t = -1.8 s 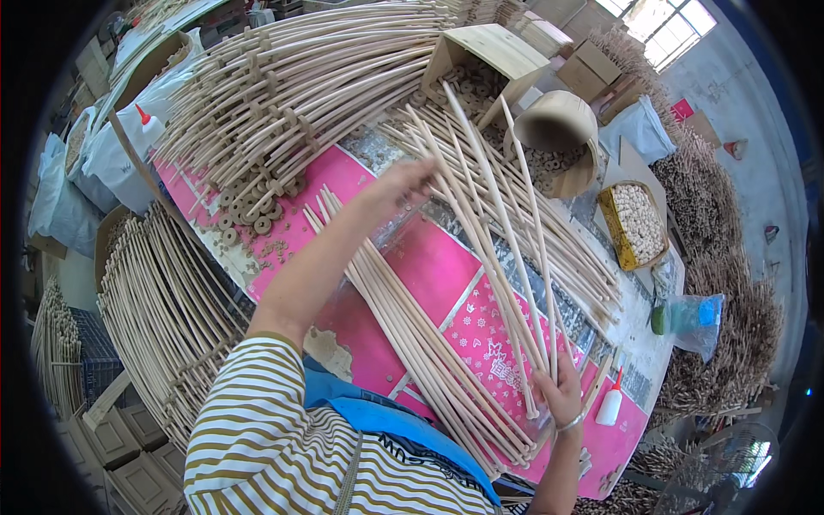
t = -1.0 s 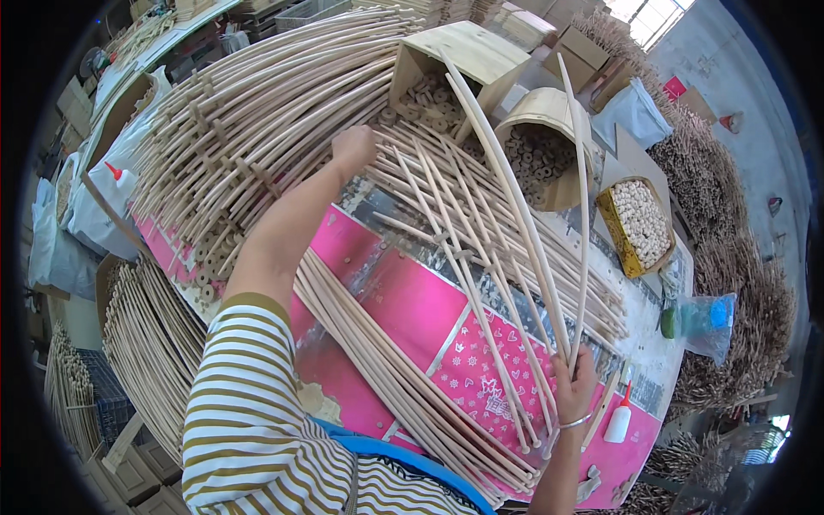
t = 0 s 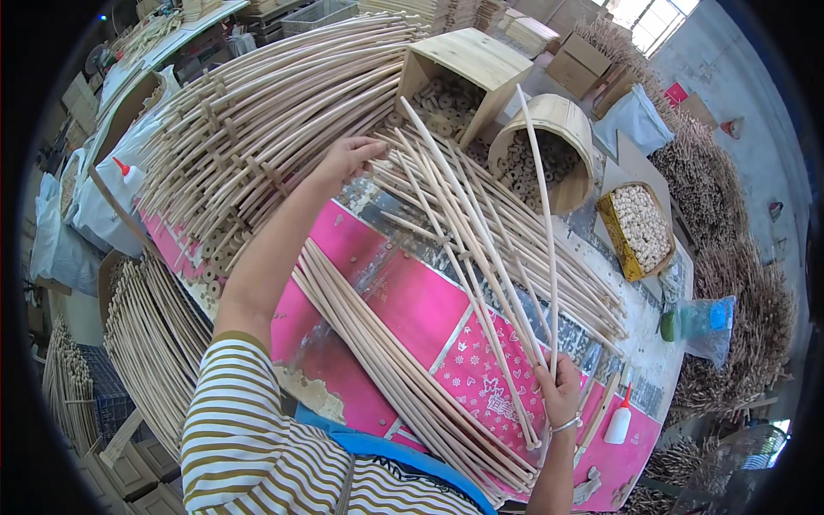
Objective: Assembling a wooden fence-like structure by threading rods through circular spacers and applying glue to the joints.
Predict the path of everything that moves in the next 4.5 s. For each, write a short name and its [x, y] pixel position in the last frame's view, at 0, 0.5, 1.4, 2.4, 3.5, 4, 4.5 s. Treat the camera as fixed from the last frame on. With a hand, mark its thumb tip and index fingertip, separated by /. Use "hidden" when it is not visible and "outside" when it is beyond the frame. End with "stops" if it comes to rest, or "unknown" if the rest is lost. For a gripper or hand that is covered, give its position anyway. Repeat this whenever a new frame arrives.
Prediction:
bunch of long wooden rods: [496, 247] [486, 272] [500, 284] [533, 269] [491, 308] [489, 311] [513, 297]
handful of brown ring spacers: [364, 160] [360, 175] [373, 204] [421, 235] [362, 213] [368, 223] [451, 330]
left hand: [383, 145]/[386, 147] [375, 152]/[382, 153] [372, 177]/[391, 182] [446, 222]/[444, 219] [375, 190]/[379, 192] [394, 195]/[398, 200] [476, 313]/[474, 322]
right hand: [539, 369]/[544, 362] [538, 390]/[541, 383] [546, 390]/[548, 384] [560, 366]/[562, 360] [529, 413]/[531, 400] [524, 398]/[526, 385] [531, 332]/[561, 308]

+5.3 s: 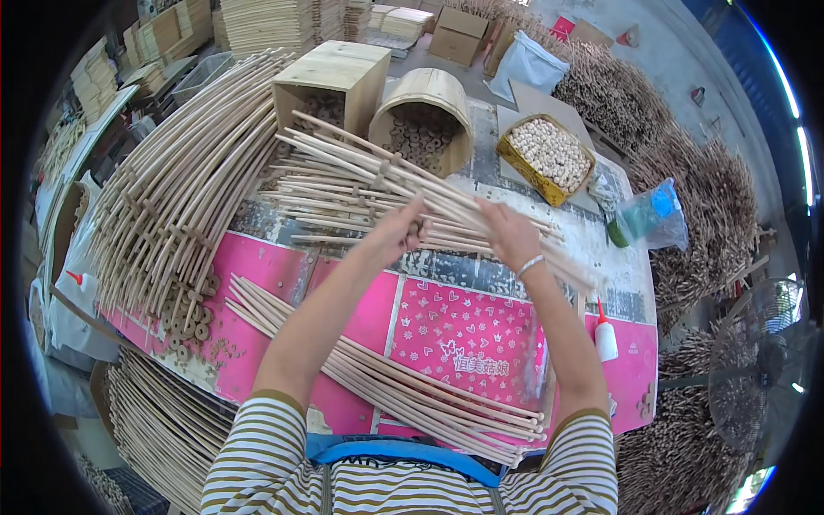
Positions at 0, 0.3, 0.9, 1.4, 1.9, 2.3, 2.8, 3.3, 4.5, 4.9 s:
bunch of long wooden rods: [431, 197] [429, 205] [403, 204] [403, 204] [403, 204] hidden hidden hidden hidden hidden
bunch of long wooden rods: hidden [381, 365] [385, 369] [357, 326] [406, 301] [401, 307] [396, 311] [405, 228] [391, 288] [396, 272]
handful of brown ring spacers: [415, 232] [395, 227] [260, 299] [251, 328] [264, 274] [272, 259] [275, 267] [361, 265] [297, 274] [286, 261]
left hand: [420, 201]/[428, 217] [405, 193]/[413, 212] [264, 279]/[272, 263] [244, 312]/[253, 292] [256, 256]/[266, 245] [265, 237]/[275, 233] [276, 242]/[265, 230] [368, 256]/[348, 234] [292, 246]/[292, 237] [291, 234]/[299, 229]
right hand: [494, 238]/[481, 203] [469, 233]/[484, 195] [432, 418]/[448, 375] [440, 413]/[448, 400] [474, 408]/[473, 397] [482, 418]/[483, 406] [487, 412]/[490, 400] [491, 340]/[498, 335] [479, 391]/[477, 387] [479, 385]/[477, 381]

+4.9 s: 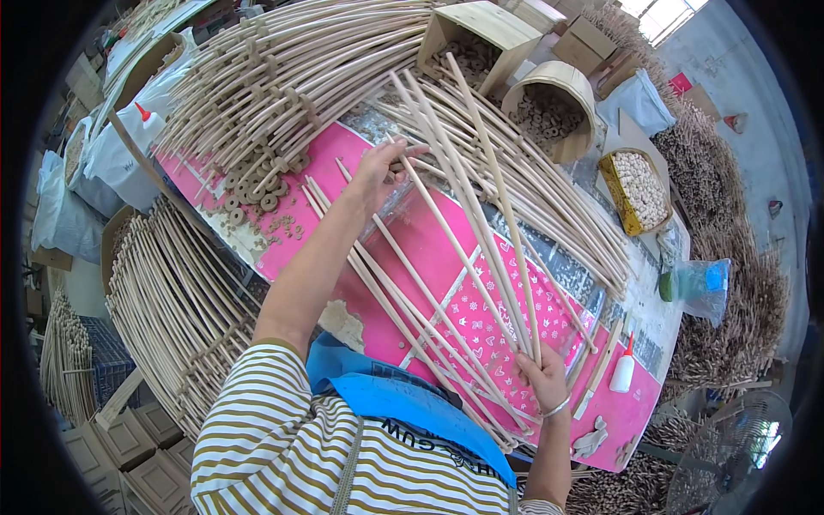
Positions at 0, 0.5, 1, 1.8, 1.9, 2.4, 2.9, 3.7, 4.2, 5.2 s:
bunch of long wooden rods: [483, 225] [524, 179] [494, 241] [488, 251] [489, 252] [510, 212] [518, 231] [493, 255] [512, 225] [513, 265]
handful of brown ring spacers: [393, 169] [436, 203] [376, 162] [378, 162] [379, 163] [470, 202] [394, 172] [386, 149] [475, 207] hidden
left hand: [410, 146]/[417, 146] [451, 183]/[455, 180] [382, 145]/[383, 136] [387, 145]/[372, 134] [391, 146]/[374, 135] [489, 189]/[469, 160] [389, 152]/[397, 151] [391, 148]/[389, 132] [489, 214]/[460, 172] [458, 143]/[468, 136]
right hand: [521, 356]/[518, 353] [569, 278]/[573, 272] [541, 346]/[540, 345] [533, 359]/[533, 357] [532, 359]/[532, 357] [540, 307]/[541, 304] [544, 336]/[547, 325] [524, 365]/[525, 353] [538, 308]/[541, 300] [418, 364]/[428, 350]

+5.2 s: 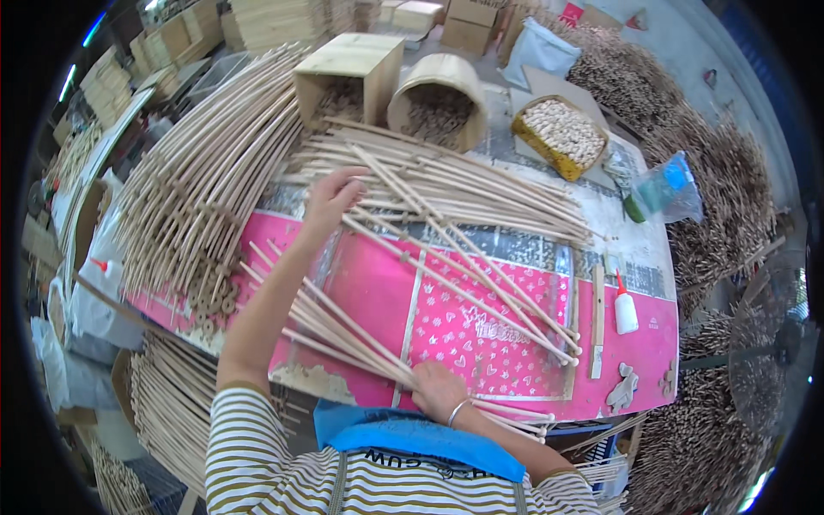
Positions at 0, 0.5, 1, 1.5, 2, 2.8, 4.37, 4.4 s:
bunch of long wooden rods: [380, 360] [401, 360] [395, 362] [399, 359] [402, 343] [432, 302] [432, 288] [430, 288]
handful of brown ring spacers: hidden hidden hidden [414, 119] [357, 141] [318, 238] [329, 234] [329, 234]
left hand: [356, 183]/[363, 173] [445, 130]/[443, 110] [447, 139]/[447, 122] [428, 105]/[424, 103] [359, 120]/[367, 124] [311, 220]/[316, 215] [331, 205]/[337, 216] [327, 206]/[335, 216]
right hand: [415, 393]/[418, 377] [425, 389]/[425, 377] [423, 394]/[422, 380] [426, 393]/[426, 377] [442, 386]/[444, 373] [491, 393]/[493, 388] [494, 375]/[496, 371] [492, 375]/[494, 371]

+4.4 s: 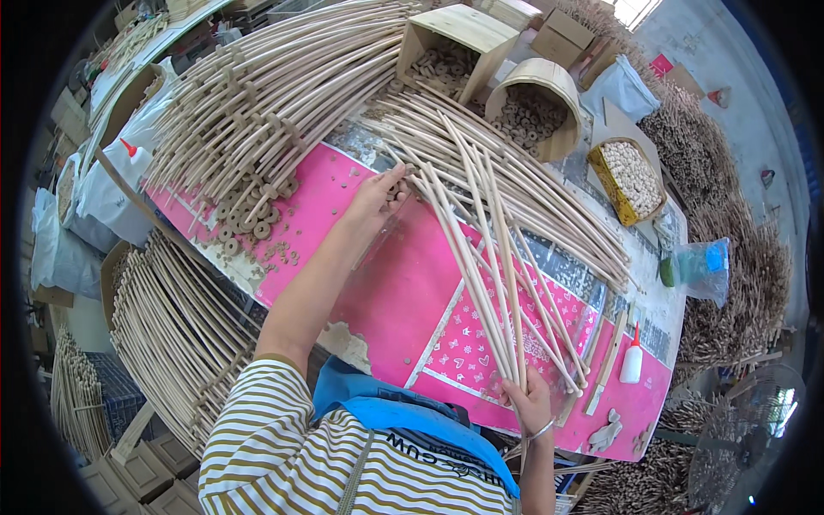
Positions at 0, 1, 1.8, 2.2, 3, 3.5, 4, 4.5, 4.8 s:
bunch of long wooden rods: [487, 281] [525, 197] [484, 259] [485, 247] [506, 242] [498, 252] [534, 220] [504, 259] [491, 267]
handful of brown ring spacers: [395, 192] [384, 216] [370, 203] [393, 213] [375, 201] [364, 195] [460, 228] [379, 196] [372, 190]
left hand: [404, 164]/[407, 177] [390, 188]/[401, 192] [370, 176]/[389, 180] [401, 188]/[414, 193] [374, 176]/[387, 182] [366, 165]/[384, 171] [474, 202]/[472, 219] [384, 174]/[393, 170] [373, 171]/[380, 164]
right hand: [507, 382]/[509, 378] [550, 282]/[556, 279] [522, 360]/[530, 355] [522, 346]/[532, 341] [544, 333]/[549, 328] [536, 344]/[541, 341] [549, 295]/[559, 293] [543, 346]/[542, 340] [532, 356]/[536, 352]

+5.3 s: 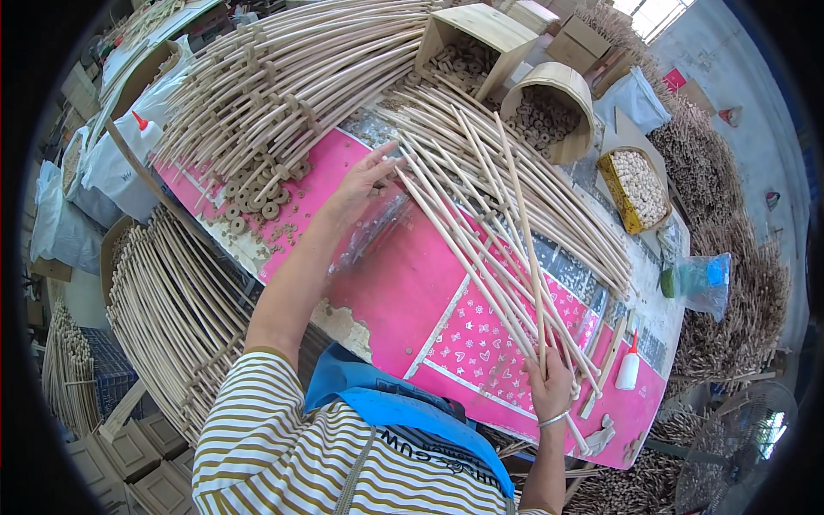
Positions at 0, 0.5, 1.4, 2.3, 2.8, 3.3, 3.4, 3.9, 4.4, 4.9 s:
bunch of long wooden rods: [496, 270] [503, 258] [500, 250] [502, 254] [529, 226] [482, 263] [482, 266] [499, 272] [513, 268] [502, 276]
handful of brown ring spacers: [381, 184] [395, 189] [383, 186] [397, 180] [455, 215] [378, 167] [380, 168] [454, 222] hidden hidden
left hand: [393, 162]/[397, 145] [416, 170]/[424, 165] [381, 166]/[392, 162] [398, 148]/[408, 153] [464, 192]/[463, 180] [376, 158]/[369, 141] [377, 157]/[367, 139] [461, 223]/[436, 179] [489, 222]/[503, 193] [518, 244]/[533, 231]
right hand: [531, 360]/[537, 355] [539, 350]/[546, 345] [536, 344]/[538, 335] [531, 344]/[533, 337] [557, 297]/[557, 291] [529, 346]/[530, 330] [527, 349]/[528, 334] [519, 320]/[520, 309] [479, 312]/[519, 271] [506, 318]/[561, 278]

